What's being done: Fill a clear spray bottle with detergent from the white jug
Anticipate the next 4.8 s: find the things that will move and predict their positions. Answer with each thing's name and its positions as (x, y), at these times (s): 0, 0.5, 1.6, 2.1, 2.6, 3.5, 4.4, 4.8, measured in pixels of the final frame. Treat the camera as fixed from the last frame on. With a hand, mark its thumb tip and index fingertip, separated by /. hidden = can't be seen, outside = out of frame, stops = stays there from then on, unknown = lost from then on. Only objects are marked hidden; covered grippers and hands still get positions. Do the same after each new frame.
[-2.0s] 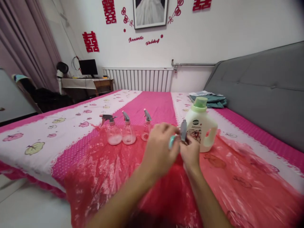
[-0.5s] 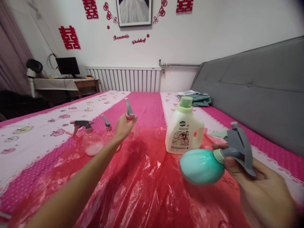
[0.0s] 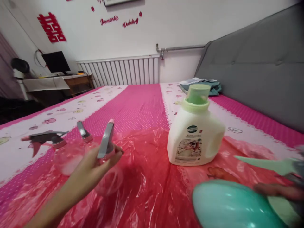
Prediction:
clear spray bottle: (109, 177) (98, 190) outside outside outside outside (120, 227) outside
gray and pink spray head with tube: (107, 142) (77, 172) (68, 199) (71, 195) (51, 201) (117, 207) (103, 197) (109, 199)
left hand: (120, 152)/(117, 155) (100, 176)/(103, 171) (88, 208)/(98, 198) (91, 205)/(99, 201) (91, 219)/(110, 198) (134, 212)/(145, 188) (120, 203)/(120, 188) (114, 213)/(122, 183)

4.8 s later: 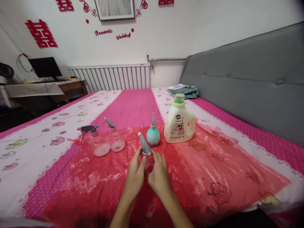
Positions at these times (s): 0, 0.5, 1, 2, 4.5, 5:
clear spray bottle: (149, 165) (148, 164) (149, 164) (149, 165) (147, 158) (149, 160)
gray and pink spray head with tube: (145, 145) (122, 138) (102, 157) (114, 167) stops
white detergent jug: (179, 124) (179, 124) (179, 124) (179, 124) (205, 151) (197, 149)
translucent green jug cap: (179, 99) (179, 99) (179, 99) (179, 99) (192, 139) (186, 133)
left hand: (146, 154)/(144, 146) (136, 140)/(132, 136) (111, 151)/(109, 151) (147, 168)/(139, 156) (149, 156)/(142, 146) (153, 158)/(142, 140)
right hand: (148, 167)/(149, 150) (142, 168)/(149, 152) (143, 170)/(151, 153) (147, 169)/(152, 153) (237, 130)/(224, 134) unknown

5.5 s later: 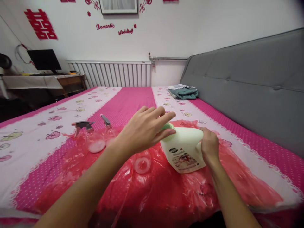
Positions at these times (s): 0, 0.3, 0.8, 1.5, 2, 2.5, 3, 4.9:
translucent green jug cap: (166, 128) (162, 131) (169, 137) (166, 132) (162, 127) (153, 129) (123, 118) (83, 163)
left hand: (174, 129)/(171, 118) (168, 124)/(161, 127) (173, 126)/(166, 130) (173, 126)/(162, 126) (173, 127)/(160, 123) (158, 139)/(160, 128) (120, 110)/(117, 118) (177, 149)/(165, 133)
right hand: (203, 128)/(195, 133) (201, 129)/(192, 133) (203, 134)/(194, 132) (203, 132)/(194, 130) (202, 130)/(191, 130) (200, 131)/(189, 129) (200, 132)/(191, 131) (211, 141)/(203, 138)

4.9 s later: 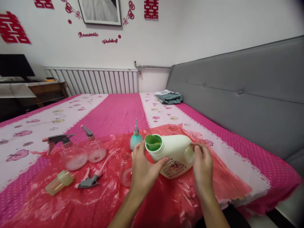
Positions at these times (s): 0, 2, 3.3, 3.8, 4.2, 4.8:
clear spray bottle: (126, 172) (127, 179) stops
white detergent jug: (173, 155) hidden (182, 152) stops
left hand: (164, 156)/(151, 141) (135, 186)/(124, 166) (139, 189)/(126, 165) stops

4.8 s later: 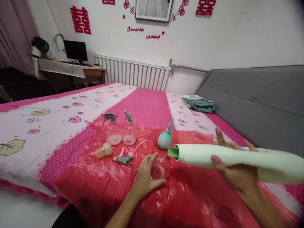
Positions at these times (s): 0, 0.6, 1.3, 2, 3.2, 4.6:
white detergent jug: (237, 161) (238, 162) (240, 162) (240, 162) (240, 161) (243, 159)

